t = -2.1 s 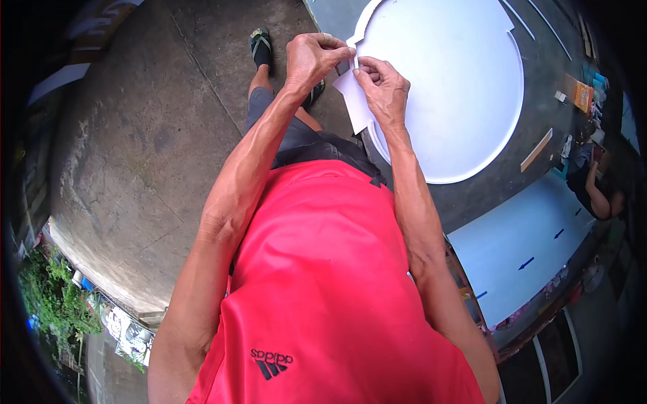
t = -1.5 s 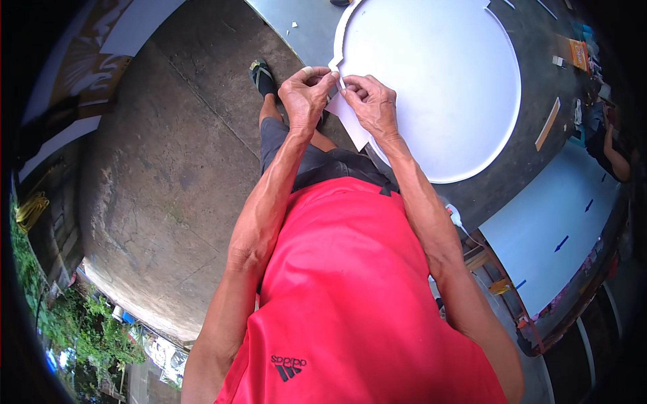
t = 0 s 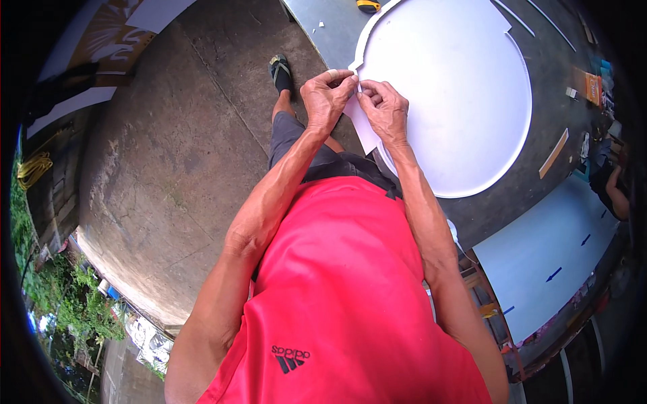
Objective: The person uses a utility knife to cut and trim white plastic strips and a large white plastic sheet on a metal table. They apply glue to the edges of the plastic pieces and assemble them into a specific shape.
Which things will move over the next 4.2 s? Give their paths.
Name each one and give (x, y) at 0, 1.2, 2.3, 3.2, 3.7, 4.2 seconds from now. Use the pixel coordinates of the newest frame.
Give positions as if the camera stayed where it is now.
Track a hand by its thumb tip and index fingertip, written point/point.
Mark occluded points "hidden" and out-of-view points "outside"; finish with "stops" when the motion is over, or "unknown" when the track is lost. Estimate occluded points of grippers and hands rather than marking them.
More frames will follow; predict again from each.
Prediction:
yellow and black utility knife: (368, 6) (368, 6) (373, 14) (376, 91) stops
left hand: (353, 79)/(351, 75) (354, 78)/(351, 74) (356, 82)/(353, 77) (354, 93)/(346, 73) (355, 93)/(347, 72) unknown
right hand: (360, 96)/(363, 84) (361, 93)/(363, 84) outside (381, 106)/(388, 97) stops

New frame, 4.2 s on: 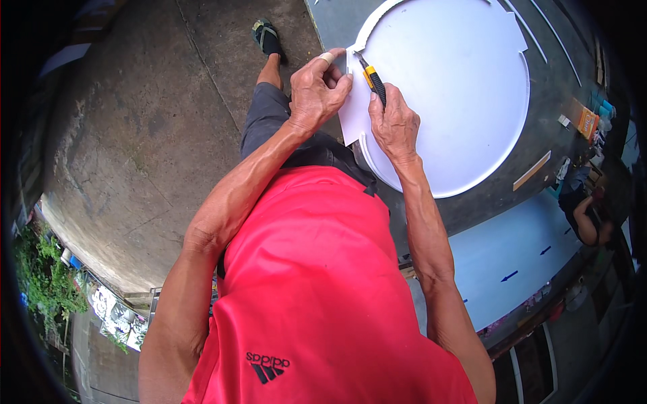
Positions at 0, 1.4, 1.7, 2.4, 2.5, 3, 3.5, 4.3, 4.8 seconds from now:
yellow and black utility knife: (375, 81) (374, 81) (374, 81) (375, 80) (374, 81) (374, 81) (372, 82) (386, 92) (431, 85)
right hand: (374, 96)/(384, 90) (373, 96)/(384, 90) (374, 96)/(384, 90) (374, 96)/(384, 90) (374, 96)/(384, 90) (373, 97)/(384, 91) (370, 98)/(381, 97) (381, 105)/(392, 96) (406, 95)/(417, 88)

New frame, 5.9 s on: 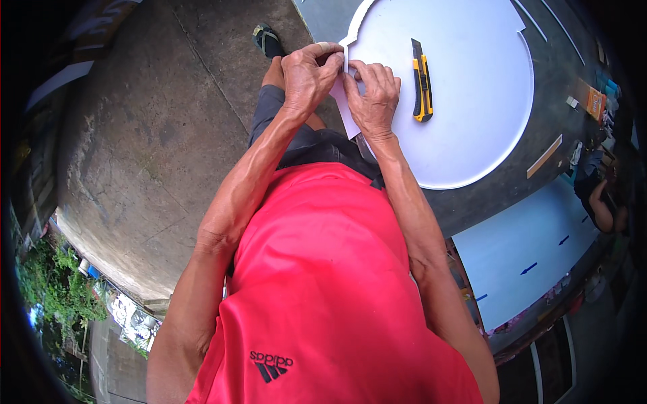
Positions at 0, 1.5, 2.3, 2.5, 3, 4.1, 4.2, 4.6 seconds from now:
left hand: (340, 54)/(339, 49) (341, 56)/(336, 48) (343, 57)/(338, 45) (343, 57)/(339, 45) (340, 70)/(339, 60) (346, 53)/(342, 49) stops
right hand: (345, 76)/(351, 65) (343, 71)/(350, 64) (346, 73)/(351, 65) (347, 74)/(351, 64) (353, 68)/(352, 60) stops

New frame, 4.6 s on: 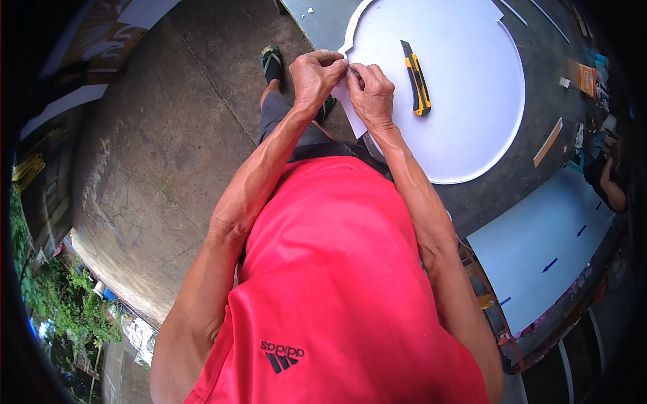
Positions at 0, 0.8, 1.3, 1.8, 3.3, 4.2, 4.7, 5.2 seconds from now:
right hand: (350, 72)/(352, 65) (348, 72)/(350, 66) (346, 65)/(350, 65) (349, 67)/(352, 68) (353, 65)/(353, 63) (361, 70)/(360, 69) (361, 86)/(361, 85) (355, 85)/(357, 82)

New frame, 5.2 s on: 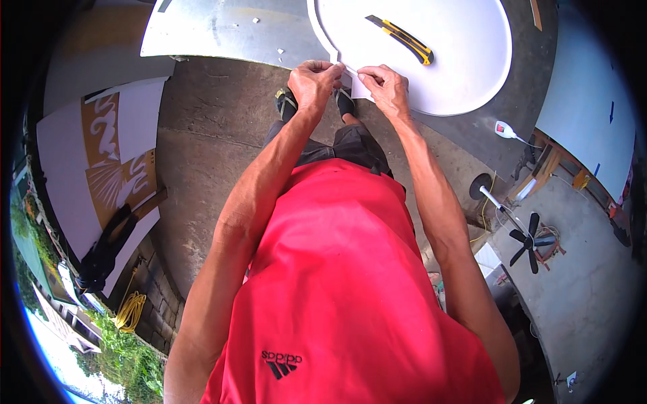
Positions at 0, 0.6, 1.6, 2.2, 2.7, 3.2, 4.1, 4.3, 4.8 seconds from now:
right hand: (361, 75)/(360, 71) (369, 74)/(364, 68) (352, 72)/(354, 67) (354, 72)/(354, 67) (354, 70)/(355, 65) (351, 69)/(351, 64) stops

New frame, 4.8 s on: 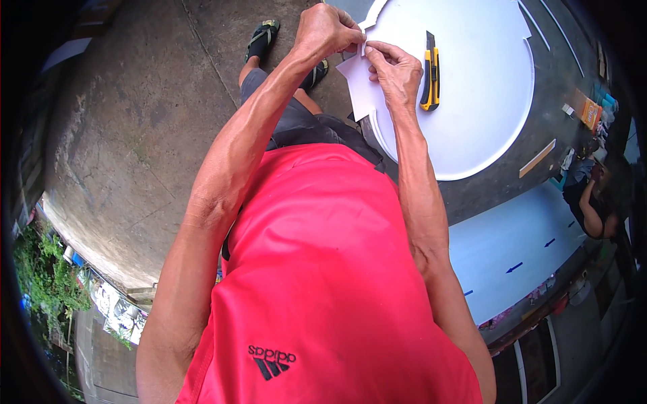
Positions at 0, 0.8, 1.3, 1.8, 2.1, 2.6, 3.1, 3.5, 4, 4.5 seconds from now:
short white plastic strip: (363, 46) (360, 44) (359, 46) (356, 44) (357, 45) (355, 46) (347, 37) (349, 38) (359, 44) (361, 49)
left hand: (356, 32)/(348, 34) (347, 43)/(343, 37) (355, 40)/(350, 37) (356, 36)/(348, 35) (356, 37)/(349, 35) (352, 33)/(348, 33) (350, 31)/(341, 29) (351, 33)/(344, 30) (361, 39)/(356, 37) (360, 42)/(355, 39)
right hand: (368, 48)/(368, 45) (366, 49)/(367, 45) (364, 48)/(365, 46) (361, 52)/(361, 43) (359, 53)/(360, 43) (361, 57)/(361, 47) (395, 179)/(391, 173) (401, 170)/(400, 166) (404, 79)/(404, 74) (366, 57)/(368, 52)

